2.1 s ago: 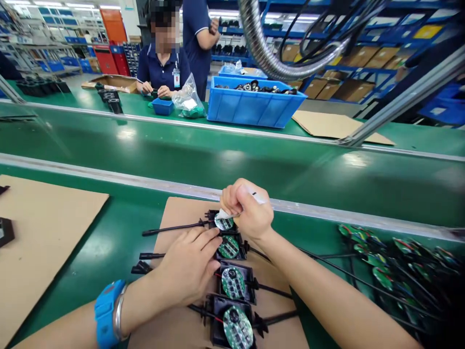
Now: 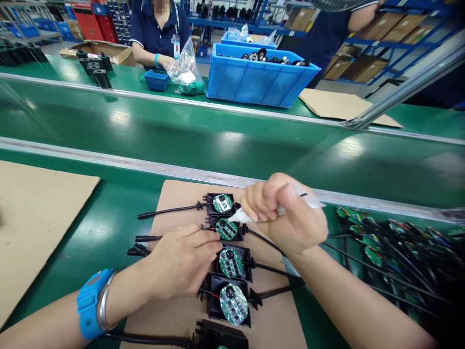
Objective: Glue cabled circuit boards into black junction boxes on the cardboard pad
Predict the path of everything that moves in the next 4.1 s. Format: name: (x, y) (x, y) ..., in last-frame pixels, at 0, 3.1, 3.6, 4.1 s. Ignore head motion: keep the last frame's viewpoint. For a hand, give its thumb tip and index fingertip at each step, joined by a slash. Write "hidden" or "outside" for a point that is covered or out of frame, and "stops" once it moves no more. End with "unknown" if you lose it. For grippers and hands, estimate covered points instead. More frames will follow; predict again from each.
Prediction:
white glue tube: (272, 208) (300, 281) (280, 326) outside
right hand: (281, 185)/(271, 210) (327, 290)/(314, 306) (295, 341)/(286, 347) outside

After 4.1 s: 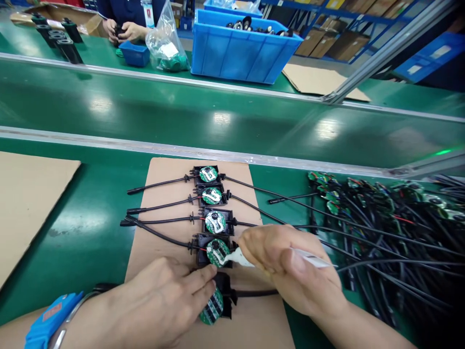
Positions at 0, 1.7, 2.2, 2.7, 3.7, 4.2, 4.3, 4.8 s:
white glue tube: (276, 259) (277, 323) outside (230, 286) (292, 182) stops
round green circuit board with cables: (212, 304) (212, 304) (212, 304) (211, 304) (210, 302) (218, 300) (214, 293) (208, 285)
black junction box: (218, 297) (218, 297) (218, 297) (218, 297) (218, 297) (218, 297) (212, 294) (209, 287)
left hand: (189, 304)/(216, 285) outside/(205, 346) outside/(205, 347) outside/(257, 323) (170, 287)/(181, 286) (187, 306)/(187, 309) (189, 299)/(190, 302) (184, 291)/(192, 291)
right hand: (295, 257)/(284, 274) outside unknown

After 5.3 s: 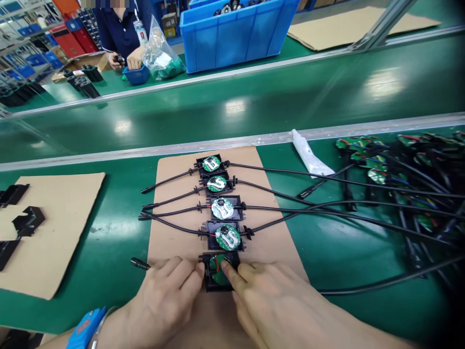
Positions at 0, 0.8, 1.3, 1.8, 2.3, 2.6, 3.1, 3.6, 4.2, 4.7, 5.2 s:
round green circuit board with cables: (220, 269) (223, 270) (225, 266) (225, 266) (224, 278) stops
round green circuit board with cables: (228, 237) (228, 237) (228, 237) (228, 237) (228, 237) (234, 240) (223, 234) (219, 233) (219, 235) (220, 235) (223, 235)
black junction box: (221, 270) (225, 271) (229, 270) (229, 273) (226, 281) stops
left hand: (189, 277)/(204, 274) (215, 301)/(227, 289) (216, 299)/(236, 280) (225, 308)/(238, 271) (193, 236)/(198, 233) (193, 244)/(196, 244) (204, 237)/(201, 242) (197, 231)/(204, 233) (189, 235)/(197, 240) (193, 232)/(205, 221) (202, 242)/(218, 231)
right hand: (243, 299)/(224, 276) (268, 297)/(251, 287) (259, 277)/(255, 285) (259, 269)/(249, 273) (264, 232)/(255, 228) (281, 260)/(276, 268) (250, 245)/(245, 247) (237, 245)/(220, 234) (234, 245)/(220, 235) (235, 245)/(221, 235) (257, 252)/(236, 238)

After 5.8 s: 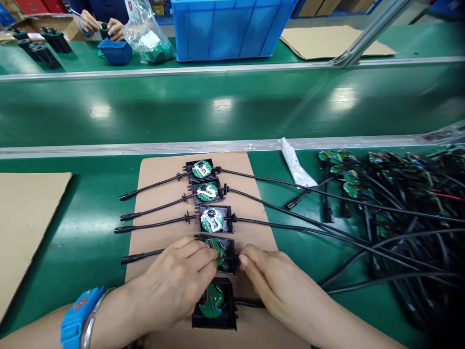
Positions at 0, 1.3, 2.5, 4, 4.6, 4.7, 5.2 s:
round green circuit board with cables: (216, 252) (213, 267) stops
black junction box: (219, 254) (216, 268) stops
left hand: (207, 276)/(220, 269) (181, 220)/(183, 218) (203, 219)/(202, 215) (194, 232)/(210, 219) (203, 234)/(212, 236) (202, 235)/(223, 226) (202, 238)/(227, 220)
right hand: (240, 257)/(247, 276) (248, 219)/(241, 218) (234, 232)/(226, 233) (238, 245)/(219, 233) (243, 223)/(245, 232) (245, 222)/(246, 230) (240, 223)/(234, 226)

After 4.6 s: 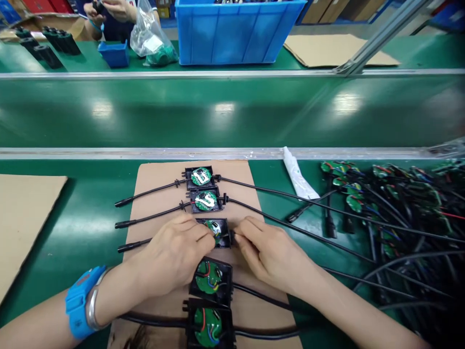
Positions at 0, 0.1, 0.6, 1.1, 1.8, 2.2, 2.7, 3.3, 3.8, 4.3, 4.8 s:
round green circuit board with cables: (212, 231) (213, 230) (213, 231) (208, 248) stops
black junction box: (216, 233) (216, 233) (216, 234) (210, 250) stops
left hand: (199, 246)/(209, 248) (199, 247)/(221, 238) (199, 250)/(225, 232) (181, 230)/(198, 217) (189, 200)/(189, 197) (189, 199)/(191, 196) (183, 205)/(186, 202) (185, 200)/(187, 203) (182, 200)/(190, 202) (186, 205)/(196, 196) (193, 217)/(202, 217)
right hand: (242, 237)/(244, 246) (244, 235)/(245, 244) (239, 235)/(233, 237) (241, 214)/(232, 211) (243, 210)/(237, 217) (228, 210)/(217, 214) (222, 214)/(209, 211) (221, 214)/(207, 209) (219, 216)/(207, 211) (224, 215)/(209, 209) (230, 212)/(227, 218)

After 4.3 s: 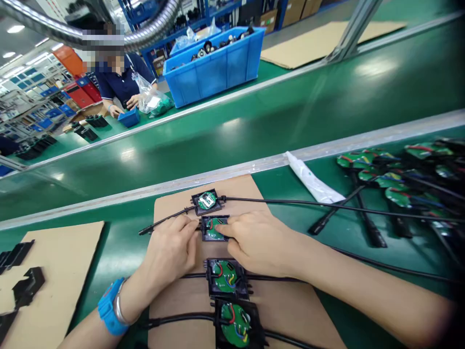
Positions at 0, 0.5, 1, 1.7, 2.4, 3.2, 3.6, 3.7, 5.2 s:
round green circuit board with cables: (215, 229) (217, 229) (217, 228) (218, 239) (213, 240) stops
black junction box: (217, 229) (217, 229) (218, 229) (221, 240) (215, 241) stops
left hand: (196, 233)/(203, 222) (205, 244)/(214, 242) (206, 247)/(222, 233) (206, 259)/(228, 237) (186, 202)/(187, 201) (189, 205)/(192, 200) (182, 215)/(188, 215) (181, 217)/(188, 218) (196, 224)/(206, 213)
right hand: (232, 238)/(220, 233) (238, 234)/(239, 241) (240, 232)/(237, 235) (238, 234)/(238, 241) (218, 208)/(221, 212) (213, 205)/(215, 210) (215, 213)/(214, 216) (215, 213)/(213, 215) (221, 208)/(228, 216)

